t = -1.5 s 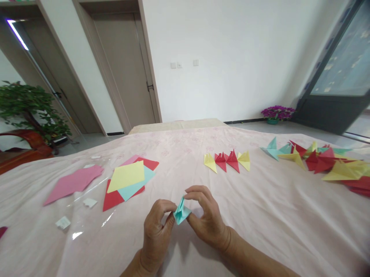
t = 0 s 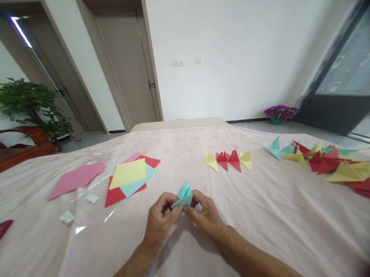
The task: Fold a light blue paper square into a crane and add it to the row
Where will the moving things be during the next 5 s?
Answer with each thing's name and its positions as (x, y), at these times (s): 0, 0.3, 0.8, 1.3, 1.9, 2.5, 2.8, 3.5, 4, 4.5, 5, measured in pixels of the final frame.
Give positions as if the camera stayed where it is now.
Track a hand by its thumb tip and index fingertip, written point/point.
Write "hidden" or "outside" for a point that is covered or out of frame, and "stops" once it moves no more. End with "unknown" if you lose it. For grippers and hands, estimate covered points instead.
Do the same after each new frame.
light blue origami paper: (184, 197) (183, 198) (183, 201) (182, 203) (180, 203) (180, 200) (180, 201) (175, 203) (175, 203) (175, 203) (171, 201)
left hand: (181, 206)/(179, 208) (180, 207)/(180, 200) (179, 203)/(179, 205) (181, 202)/(179, 204) (183, 204)/(184, 199) (181, 205)/(175, 197) (179, 205)/(173, 195) (176, 206)/(170, 193) (177, 202)/(167, 187) (177, 202)/(169, 188) (172, 201)/(166, 194)
right hand: (184, 206)/(186, 207) (183, 206)/(184, 207) (179, 210)/(180, 213) (185, 204)/(186, 202) (187, 199)/(187, 204) (185, 201)/(187, 187) (183, 205)/(184, 190) (191, 205)/(186, 202) (192, 204)/(188, 204) (193, 203)/(191, 207) (193, 195)/(195, 199)

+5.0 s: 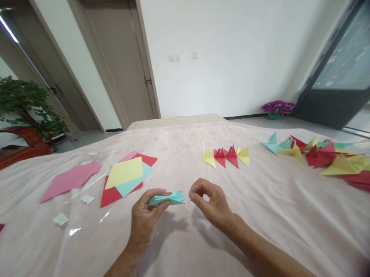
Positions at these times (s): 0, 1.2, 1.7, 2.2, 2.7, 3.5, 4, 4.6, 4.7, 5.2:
light blue origami paper: (168, 199) (177, 206) (173, 200) (177, 204) (179, 204) (179, 206) (179, 208) (183, 213) (184, 215) (177, 205)
left hand: (168, 199)/(162, 192) (175, 209)/(182, 199) (174, 198)/(175, 195) (177, 200)/(180, 194) (177, 205)/(179, 197) (176, 205)/(177, 199) (177, 206)/(179, 203) (182, 203)/(183, 203) (182, 202)/(183, 201) (174, 193)/(173, 188)
right hand: (189, 193)/(192, 197) (184, 202)/(184, 199) (188, 190)/(188, 198) (181, 202)/(181, 200) (181, 202)/(181, 202) (180, 203)/(179, 204) (180, 201)/(180, 205) (182, 198)/(184, 202) (182, 195)/(184, 200) (183, 201)/(179, 190)

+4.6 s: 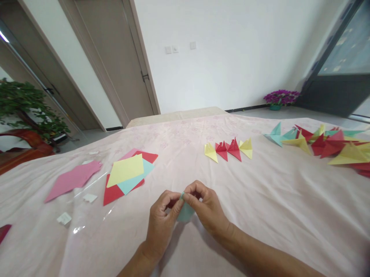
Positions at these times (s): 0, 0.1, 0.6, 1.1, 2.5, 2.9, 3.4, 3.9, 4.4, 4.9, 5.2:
light blue origami paper: (185, 210) (186, 211) (179, 201) (180, 196) stops
left hand: (183, 200)/(185, 199) (183, 198)/(184, 197) (176, 189)/(174, 184) (176, 192)/(178, 188) (184, 208)/(181, 184) (183, 205)/(181, 183) (173, 196)/(178, 184) (192, 216)/(189, 192) (183, 208)/(180, 188) (176, 200)/(174, 202) (172, 202)/(175, 204)
right hand: (183, 194)/(185, 198) (184, 191)/(186, 196) (185, 197)/(180, 186) (185, 190)/(182, 178) (188, 195)/(187, 177) (183, 194)/(188, 175) (184, 195)/(188, 176) (187, 191)/(189, 176) (191, 188)/(188, 180) (191, 195)/(189, 192) (185, 199)/(187, 198)

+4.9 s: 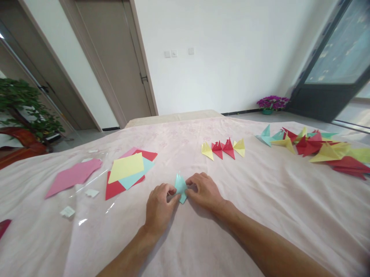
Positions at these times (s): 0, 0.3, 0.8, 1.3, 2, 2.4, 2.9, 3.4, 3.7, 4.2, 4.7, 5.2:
light blue origami paper: (181, 189) (183, 188) (180, 186) (179, 194) (179, 196) (180, 188) (182, 199) (178, 199) stops
left hand: (177, 193)/(175, 194) (173, 193)/(176, 195) (170, 193)/(170, 192) (170, 194)/(166, 188) (171, 193)/(172, 192) (174, 191)/(170, 187) (171, 195)/(174, 198) (170, 194)/(176, 195) (165, 197)/(175, 194) (171, 202)/(177, 194) (172, 196)/(175, 194) (173, 194)/(174, 193)
right hand: (189, 189)/(188, 186) (185, 191)/(187, 191) (184, 192)/(184, 190) (185, 194)/(184, 189) (186, 193)/(183, 194) (184, 192)/(184, 179) (188, 192)/(184, 191) (185, 192)/(187, 196) (185, 191)/(177, 188) (182, 195)/(177, 193) stops

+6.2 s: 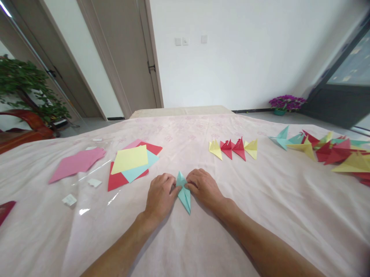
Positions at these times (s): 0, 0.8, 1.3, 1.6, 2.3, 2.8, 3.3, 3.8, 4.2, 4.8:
left hand: (179, 187)/(177, 188) (177, 185)/(175, 188) (177, 187)/(178, 188) (181, 191)/(179, 187) (180, 194)/(179, 185) (174, 186)/(177, 182) (183, 195)/(186, 182) (180, 196)/(186, 183) stops
right hand: (186, 185)/(188, 187) (188, 184)/(188, 181) (187, 185)/(188, 187) (188, 190)/(187, 185) (189, 192)/(179, 187) (191, 193)/(180, 194) (194, 189)/(185, 192) (193, 184)/(181, 180) (190, 180)/(183, 182) (186, 180)/(179, 178)

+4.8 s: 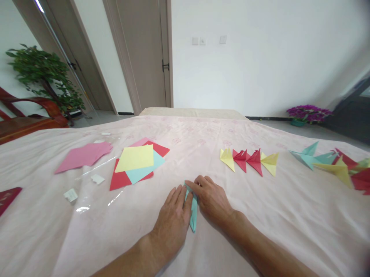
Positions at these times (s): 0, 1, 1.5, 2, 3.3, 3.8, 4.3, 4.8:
light blue origami paper: (193, 207) (193, 205) (189, 197) (188, 202) (191, 210) (190, 208) stops
left hand: (184, 209)/(192, 194) (182, 213)/(192, 197) (193, 228)/(199, 209) (214, 263)/(209, 231) (188, 196)/(192, 185) (193, 213)/(192, 184) (194, 217)/(192, 184) (193, 217)/(188, 185)
right hand: (194, 191)/(186, 187) (197, 187)/(188, 185) (194, 189)/(187, 188) (190, 195)/(186, 183) (192, 197)/(191, 197) (192, 197)/(194, 194) (195, 200)/(192, 192) (200, 199)/(201, 200)

